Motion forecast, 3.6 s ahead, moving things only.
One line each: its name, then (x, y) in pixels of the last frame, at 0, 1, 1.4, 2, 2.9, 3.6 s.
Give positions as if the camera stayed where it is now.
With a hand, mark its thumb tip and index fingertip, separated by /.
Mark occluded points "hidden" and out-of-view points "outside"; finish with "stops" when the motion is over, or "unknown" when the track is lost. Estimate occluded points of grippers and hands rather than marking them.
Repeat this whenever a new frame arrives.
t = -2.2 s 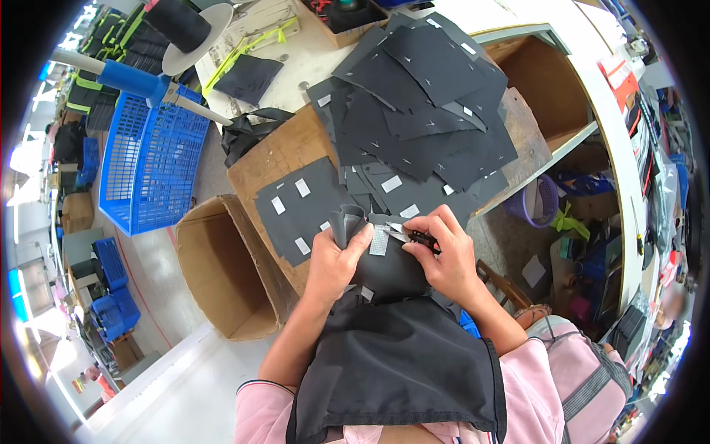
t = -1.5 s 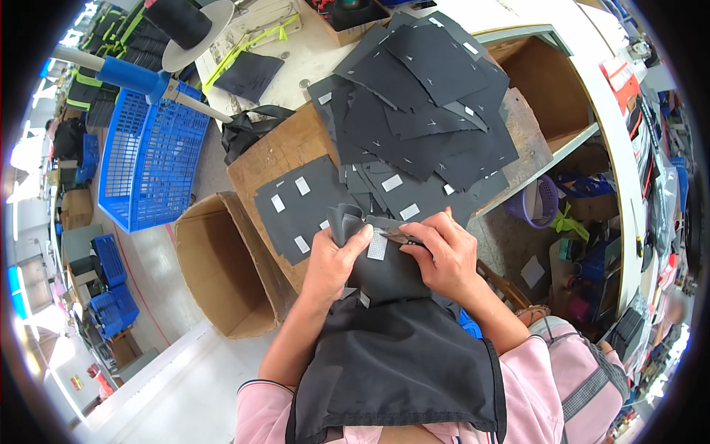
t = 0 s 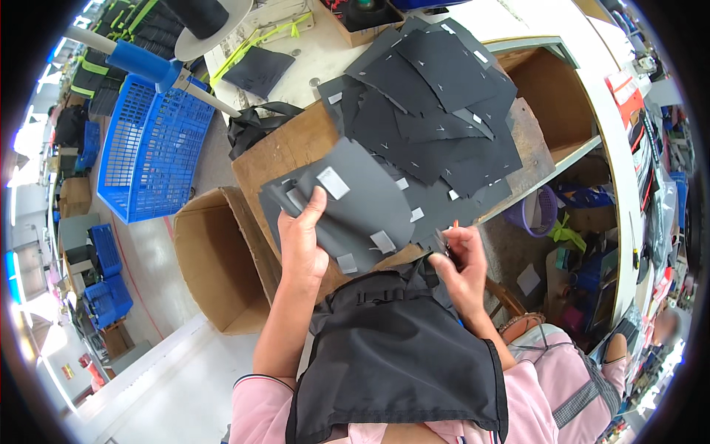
thread snips with orange cord: (449, 251) (412, 199) (430, 243) (424, 244) (420, 245) (461, 195)
black fabric panel with reflective patches: (353, 211) (378, 252) (377, 255) (377, 260) (372, 268) (380, 249)
left hand: (320, 186)/(320, 179) (403, 241)/(398, 220) (393, 229)/(389, 217) (395, 240)/(392, 225) (394, 246)/(392, 231) (389, 242)/(386, 232)
right hand: (429, 255)/(442, 234) (410, 205)/(414, 190) (423, 248)/(431, 228) (420, 251)/(426, 232) (421, 254)/(424, 237) (440, 189)/(435, 192)

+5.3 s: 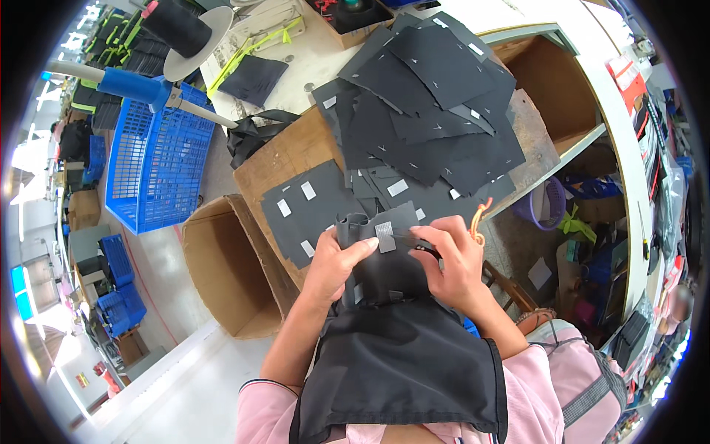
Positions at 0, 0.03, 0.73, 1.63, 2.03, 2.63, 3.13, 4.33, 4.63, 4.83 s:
thread snips with orange cord: (422, 245) (420, 244) (443, 199) (445, 102) (490, 184) (493, 196) (428, 239) (466, 212) (434, 198) (429, 226)
black fabric panel with reflective patches: (382, 259) (383, 258) (353, 249) (331, 225) (309, 225) stops
black fabric panel with reflective patches: (440, 63) (440, 63) (440, 63) (450, 56) (441, 124) (400, 217) (386, 247) (393, 250) (382, 253) (374, 253)
left hand: (374, 239)/(375, 230) (376, 241)/(377, 232) (337, 227)/(328, 211) (346, 207)/(323, 173) (401, 168)/(383, 96) (388, 210)/(392, 205) (385, 220)/(392, 201) (378, 228)/(386, 218) stops
right hand: (419, 247)/(424, 225) (417, 249)/(420, 228) (440, 207)/(447, 194) (455, 106)/(454, 102) (503, 180)/(490, 168) (488, 197)/(490, 183) (427, 248)/(431, 227) (438, 220)/(434, 199) (418, 209)/(428, 165) (426, 233)/(432, 210)

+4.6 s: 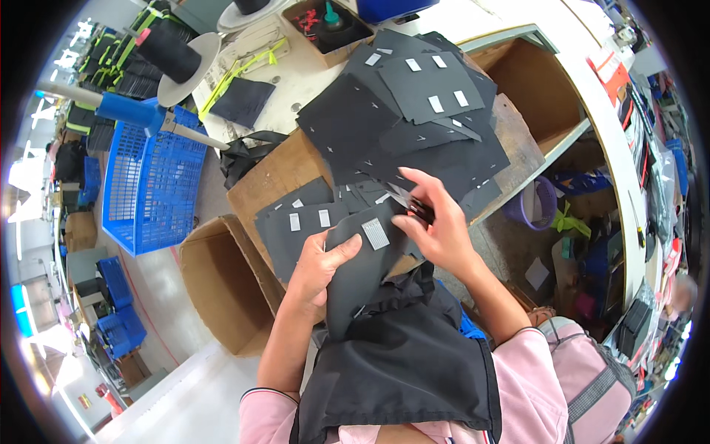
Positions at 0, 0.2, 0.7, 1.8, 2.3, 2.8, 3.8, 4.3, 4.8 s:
thread snips with orange cord: (415, 206) (412, 234) (412, 238) (406, 244) (407, 249) (413, 243) (396, 240) (423, 248) (412, 248)
black fabric panel with reflective patches: (361, 261) (354, 261) (350, 272) (356, 282) (352, 284) (351, 281) (361, 273) (355, 271) (349, 281)
left hand: (361, 234)/(366, 228) (363, 238)/(368, 228) (365, 247)/(369, 233) (383, 257)/(383, 244) (385, 252)/(386, 246) (380, 250)/(381, 242) (370, 233)/(372, 228) (368, 235)/(370, 230) (372, 244)/(374, 235)
right hand: (400, 218)/(406, 176) (410, 241)/(412, 219) (417, 245)/(415, 229) (417, 250)/(410, 242) (429, 254)/(420, 240) (428, 249)/(426, 232) (395, 250)/(397, 237) (411, 252)/(417, 233) (412, 253)/(416, 238)

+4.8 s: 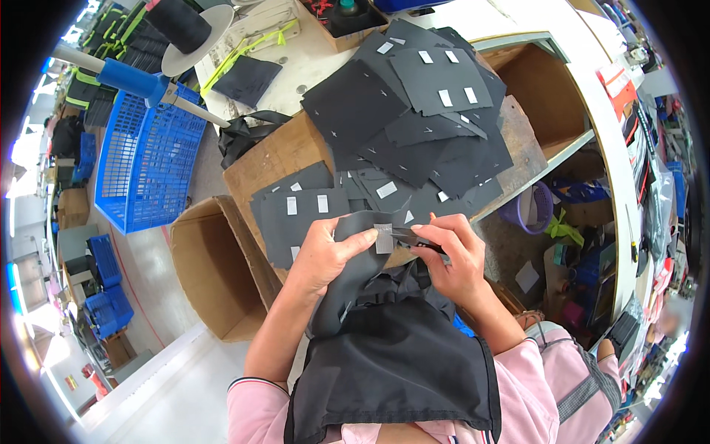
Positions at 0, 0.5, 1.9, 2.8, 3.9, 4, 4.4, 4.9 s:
thread snips with orange cord: (415, 240) (422, 222) (418, 236) (413, 234) (393, 241) (390, 241) (398, 240) (370, 139)
black fabric panel with reflective patches: (355, 269) (354, 215) (364, 261) (363, 250) (360, 254) (361, 255) (358, 261) (316, 233)
left hand: (375, 232)/(376, 223) (317, 190)/(323, 178) (375, 240)/(372, 209) (362, 231)/(359, 221) (366, 249)/(359, 237) (368, 251)/(361, 238) (356, 249)/(351, 234) (276, 221)/(253, 208)
right hand: (414, 245)/(420, 229) (403, 226)/(404, 228) (415, 239)/(419, 222) (399, 239)/(411, 213) (397, 245)/(396, 228) (397, 247)/(393, 231) (399, 245)/(397, 232) (382, 133)/(372, 119)

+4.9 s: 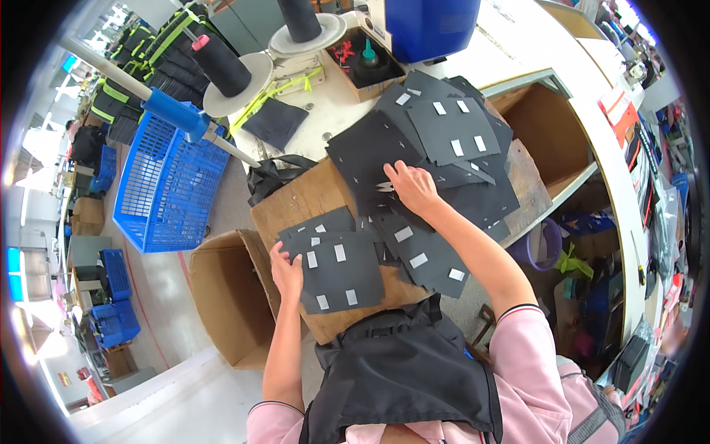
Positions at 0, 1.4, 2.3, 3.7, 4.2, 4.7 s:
thread snips with orange cord: (390, 186) (425, 267) (405, 344) (415, 357) (408, 350) (416, 354)
black fabric panel with reflective patches: (373, 152) (385, 287) (358, 351) (371, 343) stops
left hand: (300, 258)/(278, 244) (401, 279)/(393, 270) (385, 358)/(388, 337) (388, 356)/(389, 332) stops
right hand: (401, 182)/(393, 169) (420, 276)/(421, 256) (414, 352)/(412, 344) (408, 358)/(416, 348) (408, 355)/(414, 345) (412, 356)/(421, 351)

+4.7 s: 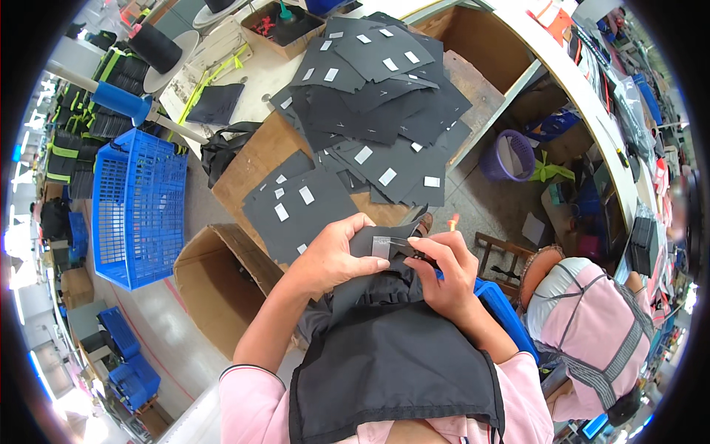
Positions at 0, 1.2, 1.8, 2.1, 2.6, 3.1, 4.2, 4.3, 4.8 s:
thread snips with orange cord: (413, 251) (423, 229) (395, 226) (405, 232) (433, 215) (417, 225) (403, 245) (401, 249) (390, 184)
black fabric panel with reflective patches: (364, 262) (373, 253) (372, 250) (375, 251) (383, 251) (377, 263) (372, 261) (371, 259) (312, 227)
left hand: (386, 264)/(376, 242) (380, 241)/(388, 205) (356, 203)/(367, 201) (360, 210)/(366, 205) (364, 212)/(368, 208) (381, 232)/(378, 224) (378, 228)/(371, 204) (371, 228)/(364, 203) (287, 213)/(253, 200)
right hand: (410, 257)/(415, 241) (407, 244)/(398, 228) (395, 229)/(398, 210) (403, 231)/(403, 214) (421, 220)/(427, 200) (397, 239)/(408, 225) (410, 256)/(408, 240) (404, 256)/(405, 240) (387, 194)/(397, 172)

